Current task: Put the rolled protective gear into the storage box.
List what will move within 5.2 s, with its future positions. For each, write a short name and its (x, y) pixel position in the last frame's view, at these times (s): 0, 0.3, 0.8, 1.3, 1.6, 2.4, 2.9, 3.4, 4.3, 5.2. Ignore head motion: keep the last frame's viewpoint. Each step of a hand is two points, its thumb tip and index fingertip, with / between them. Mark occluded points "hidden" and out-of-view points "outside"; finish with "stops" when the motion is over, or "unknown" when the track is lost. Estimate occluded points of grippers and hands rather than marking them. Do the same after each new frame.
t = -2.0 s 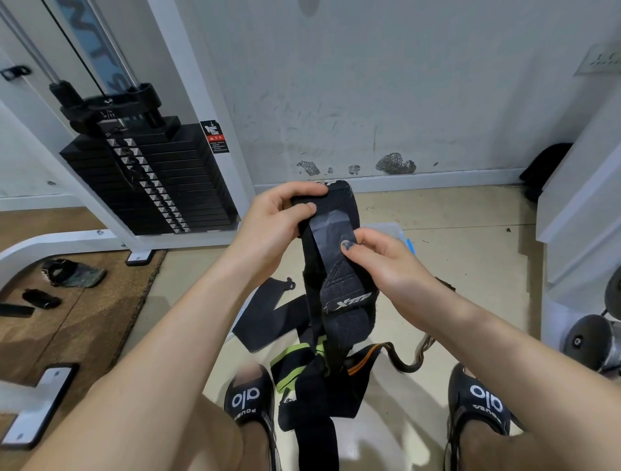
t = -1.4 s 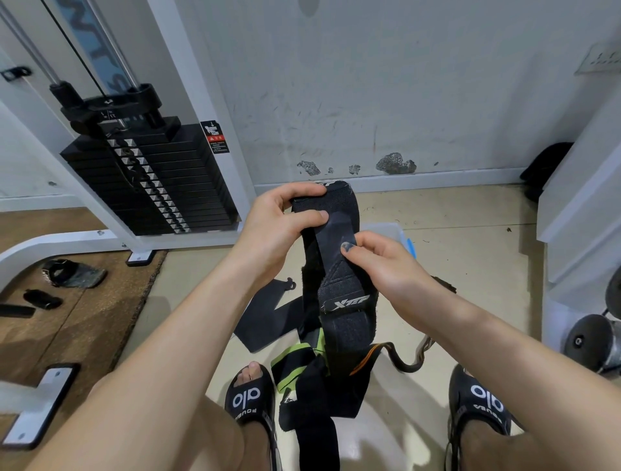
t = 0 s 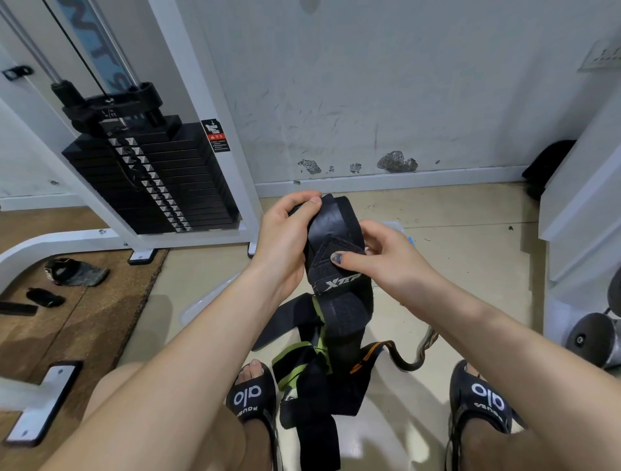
black XTEP wrist wrap: (339, 262) (337, 265) (330, 261) (353, 264) (356, 260) (370, 266) (354, 279) (359, 283) (353, 275) (366, 255)
left hand: (318, 203)/(321, 197) (319, 198)/(319, 194) (305, 200)/(309, 196) (353, 214)/(340, 208) (358, 220)/(349, 223) (373, 262)/(379, 274) (342, 225)/(355, 233) (366, 249)/(377, 253) (334, 225)/(355, 234) (323, 248)/(346, 220)
right hand: (338, 257)/(335, 240) (337, 267)/(338, 248) (332, 266)/(328, 252) (363, 215)/(349, 216) (361, 220)/(357, 216) (384, 202)/(369, 209) (350, 230)/(364, 230) (366, 228)/(369, 214) (353, 232)/(344, 238) (368, 218)/(363, 228)

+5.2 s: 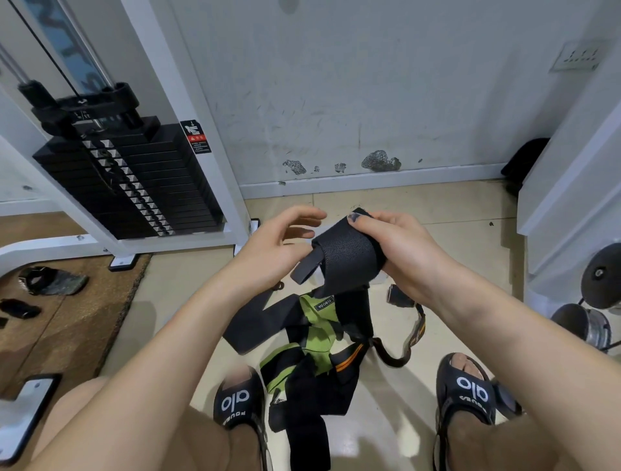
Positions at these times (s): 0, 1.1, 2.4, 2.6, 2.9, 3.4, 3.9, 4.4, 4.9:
black XTEP wrist wrap: (347, 254) (336, 235) (330, 239) (329, 240) (338, 247) (344, 243) (345, 246) (340, 257) (342, 256)
left hand: (305, 249)/(326, 220) (312, 213)/(321, 208) (309, 195)/(326, 207) (311, 203)/(315, 204) (324, 211)/(325, 216) (288, 197)/(316, 187) (313, 192)/(325, 185) (326, 214)/(327, 213) (329, 217)/(333, 206)
right hand: (348, 218)/(344, 228) (351, 214)/(344, 206) (337, 224)/(325, 216) (332, 220)/(322, 216) (341, 193)/(335, 208) (352, 193)/(341, 202) (349, 199)/(337, 205) (329, 209)/(330, 212) (332, 214)/(329, 211)

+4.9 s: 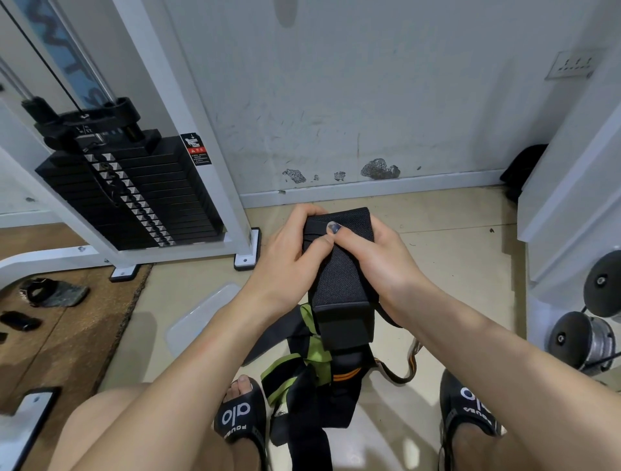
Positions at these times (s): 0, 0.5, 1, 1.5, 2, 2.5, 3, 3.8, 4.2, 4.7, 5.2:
black XTEP wrist wrap: (341, 269) (338, 267) (335, 265) (339, 264) (338, 260) (335, 254) (335, 253) (335, 253) (335, 252) (323, 246) (324, 248)
left hand: (327, 231)/(332, 219) (327, 222)/(330, 213) (325, 227)/(330, 214) (317, 230)/(325, 225) (323, 221)/(331, 217) (320, 227)/(325, 209) (318, 234)/(326, 210) (321, 234)/(324, 213) (328, 223)/(330, 216) (313, 222)/(312, 209) (317, 224)/(315, 213)
right hand: (330, 227)/(327, 224) (331, 224)/(327, 219) (332, 222)/(324, 219) (332, 218)/(332, 219) (334, 219)/(336, 214) (336, 222)/(334, 213) (332, 227)/(330, 217) (334, 229)/(335, 214) (340, 234)/(340, 207) (357, 229)/(372, 221) (339, 244)/(337, 237)

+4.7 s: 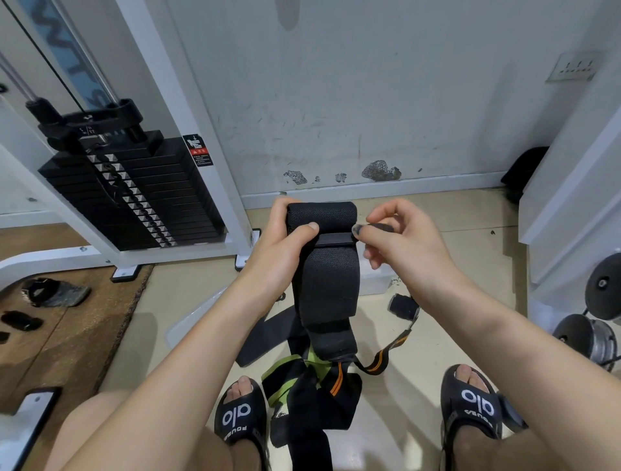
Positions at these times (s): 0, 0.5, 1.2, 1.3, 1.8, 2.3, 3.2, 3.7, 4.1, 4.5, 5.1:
black XTEP wrist wrap: (325, 248) (326, 249) (322, 245) (321, 245) (321, 243) (328, 247) (332, 254) (334, 258) (330, 248) (341, 252) (334, 248)
black wrap with orange stripes: (341, 379) (341, 379) (341, 379) (341, 379) (341, 379) (341, 379) (343, 386) (337, 381) (355, 380) (358, 381) (345, 378)
left hand: (315, 223)/(314, 210) (319, 226)/(317, 214) (315, 220)/(310, 208) (316, 221)/(310, 210) (314, 224)/(308, 212) (318, 228)/(314, 214) (328, 219)/(329, 219) (333, 244)/(327, 228) (327, 233)/(320, 214) (336, 246)/(330, 216) (326, 215)/(326, 215)
right hand: (359, 231)/(374, 223) (341, 246)/(339, 239) (354, 257)/(332, 231) (351, 263)/(331, 234) (351, 279)/(316, 236) (354, 222)/(361, 196) (341, 245)/(341, 222) (348, 208)/(337, 211) (373, 185)/(355, 190) (344, 207)/(340, 221) (335, 233)/(336, 212)

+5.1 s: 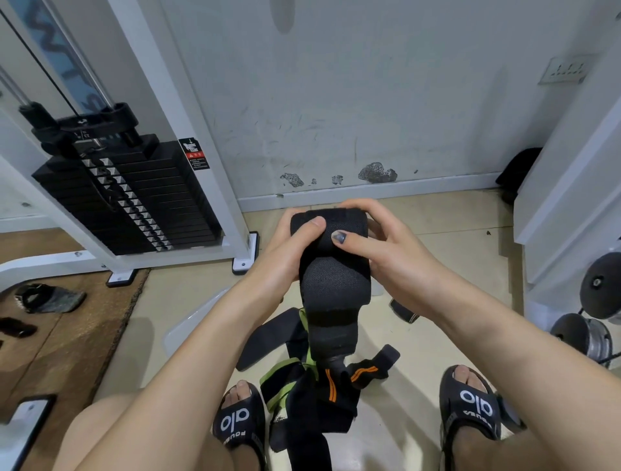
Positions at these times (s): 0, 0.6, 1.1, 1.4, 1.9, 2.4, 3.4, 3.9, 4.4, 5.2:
black wrap with orange stripes: (344, 382) (340, 384) (333, 370) (334, 379) (335, 393) (357, 400) stops
left hand: (324, 218)/(324, 218) (325, 216)/(322, 218) (341, 236)/(330, 223) (335, 235)/(323, 212) (327, 208)/(329, 210) (335, 242)/(333, 220) (320, 235)/(317, 209) (315, 211)/(326, 218) (319, 246)/(316, 212) (326, 220)/(318, 219)
right hand: (333, 236)/(334, 215) (336, 230)/(332, 212) (353, 203)/(336, 214) (341, 208)/(323, 221) (338, 217)/(333, 214) (341, 205)/(330, 218) (335, 215)/(323, 220) (324, 241)/(332, 206) (333, 219)/(323, 216) (329, 251)/(346, 191)

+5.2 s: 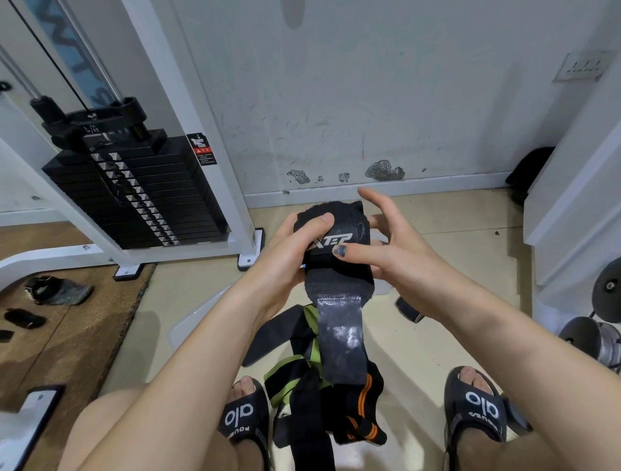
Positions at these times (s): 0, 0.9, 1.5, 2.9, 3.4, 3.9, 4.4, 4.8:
black XTEP wrist wrap: (336, 248) (326, 235) (365, 255) (372, 313) (420, 328) (414, 335) (424, 337) (424, 337)
left hand: (335, 217)/(327, 216) (332, 241)/(329, 215) (336, 217)/(351, 245) (374, 279)/(374, 288) (337, 364)/(334, 351) (316, 384)/(319, 363) (303, 377)/(282, 344) (297, 363)/(285, 355)
right hand: (338, 249)/(356, 188) (363, 261)/(345, 231) (369, 212)/(377, 232) (372, 339)/(369, 297) (421, 344)/(434, 327) (412, 346)/(419, 315) (328, 361)/(329, 331) (334, 362)/(324, 346)

